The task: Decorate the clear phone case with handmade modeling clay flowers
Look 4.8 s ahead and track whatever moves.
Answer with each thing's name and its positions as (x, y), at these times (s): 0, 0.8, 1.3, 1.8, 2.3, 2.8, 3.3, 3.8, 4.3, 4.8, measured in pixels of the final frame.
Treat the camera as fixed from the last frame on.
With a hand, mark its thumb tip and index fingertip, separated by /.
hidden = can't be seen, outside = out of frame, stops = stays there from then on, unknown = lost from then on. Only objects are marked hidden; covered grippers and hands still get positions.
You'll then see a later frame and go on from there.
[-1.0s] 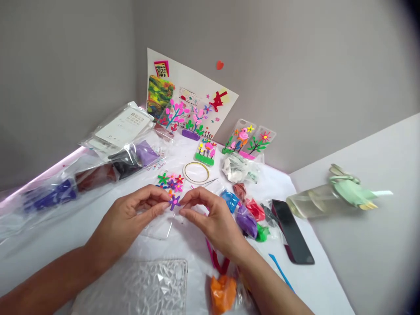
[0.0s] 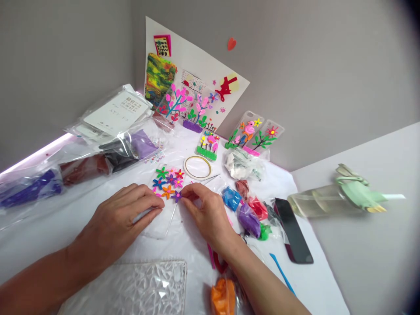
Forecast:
purple clay flower: (177, 196) (176, 196) (177, 195) (175, 195) (175, 195) (175, 194) (173, 204) stops
thin pink stick tool: (193, 203) (193, 203) (193, 203) (193, 203) (193, 203) (193, 203) (193, 203) (193, 203) (197, 196) (207, 181)
clear faceted phone case: (130, 290) (130, 290) (130, 290) (130, 290) (130, 290) (130, 290) (130, 290) (117, 304) (120, 314) (120, 314)
left hand: (159, 206)/(165, 210) (162, 210)/(163, 214) (161, 209)/(163, 213) (161, 209)/(162, 214) (160, 209)/(162, 214) (161, 209)/(162, 214) (160, 210)/(161, 215) (160, 213)/(160, 218) (161, 224)/(163, 221) (158, 228)/(165, 224)
right hand: (185, 200)/(179, 198) (185, 198)/(181, 195) (184, 199)/(179, 195) (182, 198)/(175, 193) (183, 198)/(176, 196) (182, 196)/(176, 196) (192, 195)/(183, 193) outside (210, 205)/(204, 203) (202, 185)/(202, 187)

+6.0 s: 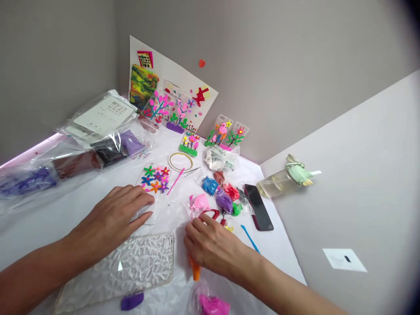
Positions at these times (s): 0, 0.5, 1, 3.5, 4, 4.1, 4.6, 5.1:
pink flat-tipped sculpting tool: (192, 210) (176, 218) (190, 196) (169, 200) (167, 200) (168, 200) (166, 202) (180, 183)
left hand: (151, 210)/(153, 207) (140, 223)/(147, 217) (138, 229)/(147, 218) unknown
right hand: (188, 240)/(193, 245) (179, 224)/(172, 229) (182, 187)/(178, 198) (163, 197)/(157, 200) (162, 198)/(156, 201) (163, 199)/(156, 202) (162, 200)/(155, 205) (178, 178)/(175, 184)

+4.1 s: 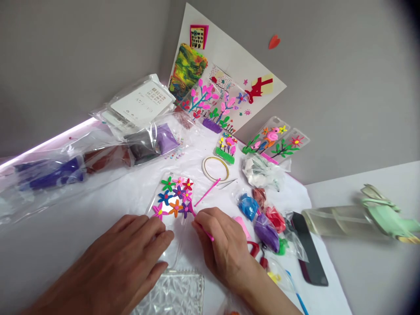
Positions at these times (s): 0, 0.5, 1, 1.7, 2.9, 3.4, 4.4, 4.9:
pink flat-tipped sculpting tool: (201, 222) (198, 223) (217, 201) (215, 210) (215, 214) (215, 217) (227, 222) (216, 226)
right hand: (200, 225)/(191, 228) (198, 224)/(188, 230) (222, 199)/(216, 205) (215, 209)/(209, 219) (212, 214)/(209, 221) (212, 218)/(210, 224) (220, 230)/(219, 230) (214, 229)/(204, 231)

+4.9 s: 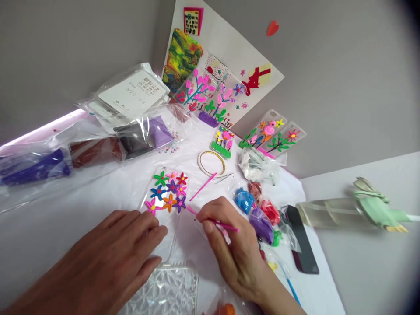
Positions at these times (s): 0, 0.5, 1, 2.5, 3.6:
pink flat-tipped sculpting tool: (210, 220) (200, 226) (197, 228) (204, 205) (223, 211)
left hand: (153, 250)/(168, 238) (154, 249)/(168, 238) (151, 251)/(166, 239) (154, 249)/(168, 239) (149, 233)/(154, 225)
right hand: (208, 223)/(197, 225) (197, 230)/(186, 234) (195, 232)/(184, 237) (200, 207)/(192, 211) (217, 193)/(213, 210)

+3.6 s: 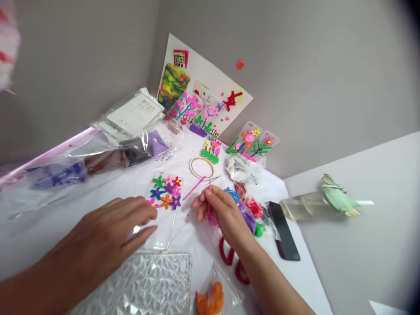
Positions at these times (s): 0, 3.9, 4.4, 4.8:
clear phone case with clay flowers: (161, 212) (153, 246) (151, 261) (151, 261)
left hand: (150, 224)/(155, 219) (147, 201)/(145, 191) (144, 202)/(148, 179) (138, 198)/(133, 203)
right hand: (204, 188)/(202, 203) (212, 226)/(204, 221) (209, 221)/(201, 217) (198, 229)/(195, 221)

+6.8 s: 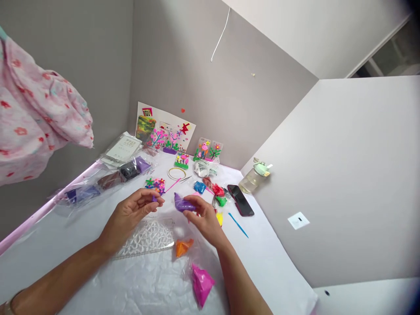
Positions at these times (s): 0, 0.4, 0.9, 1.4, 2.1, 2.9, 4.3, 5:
small purple clay piece: (155, 199) (156, 204) (156, 208) hidden hidden hidden hidden hidden
bag of purple clay: (184, 204) (174, 210) (172, 213) (171, 213) (171, 230) (175, 233) (175, 220) (192, 223)
left hand: (161, 202)/(159, 198) (162, 204)/(158, 198) (164, 208)/(160, 207) (163, 208)/(164, 206) (166, 217)/(167, 222) (168, 218)/(165, 225) (168, 215)/(158, 219) (171, 218)/(167, 219)
right hand: (184, 210)/(184, 199) (173, 217)/(174, 205) (171, 222)/(174, 208) (171, 222)/(172, 212) (171, 219)/(168, 215) (174, 217)/(175, 223) (161, 231)/(168, 214) (188, 211)/(187, 215)

